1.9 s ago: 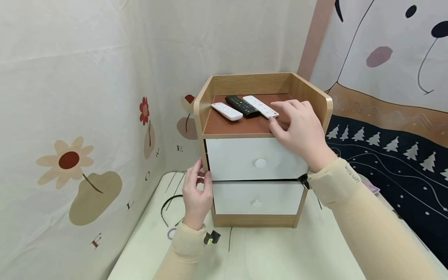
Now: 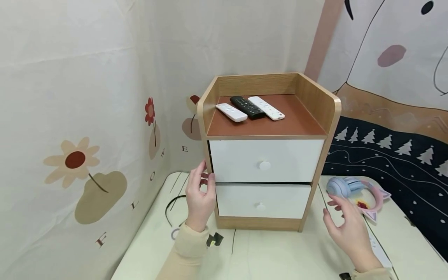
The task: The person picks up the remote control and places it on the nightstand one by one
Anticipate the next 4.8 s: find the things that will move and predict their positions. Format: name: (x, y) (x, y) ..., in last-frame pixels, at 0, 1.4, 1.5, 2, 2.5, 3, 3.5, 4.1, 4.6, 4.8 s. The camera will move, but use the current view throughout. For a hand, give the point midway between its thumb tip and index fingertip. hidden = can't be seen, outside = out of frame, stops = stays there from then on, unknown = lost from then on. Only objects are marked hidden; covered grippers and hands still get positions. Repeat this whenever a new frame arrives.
white remote control with red power button: (378, 250) (368, 239) (368, 239) (367, 239) (365, 240) (355, 234) (345, 215) (349, 188) (345, 170) (335, 161)
right hand: (322, 204) (363, 243) (364, 245) (366, 250) (363, 250) (351, 242) (341, 223) (346, 200) (343, 184) (335, 175)

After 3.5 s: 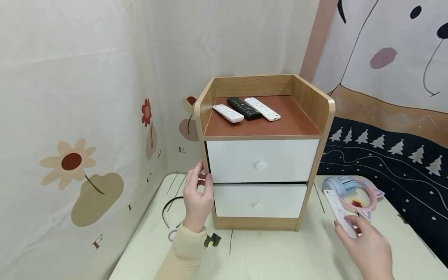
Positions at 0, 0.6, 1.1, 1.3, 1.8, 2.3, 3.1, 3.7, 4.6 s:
white remote control with red power button: (340, 214) (344, 187) (339, 169) (330, 160) (315, 143) (306, 132) (296, 123) (287, 115) (279, 110)
right hand: (337, 222) (341, 199) (338, 183) (329, 174) (313, 154) (305, 142) (293, 127) (283, 120) (276, 116)

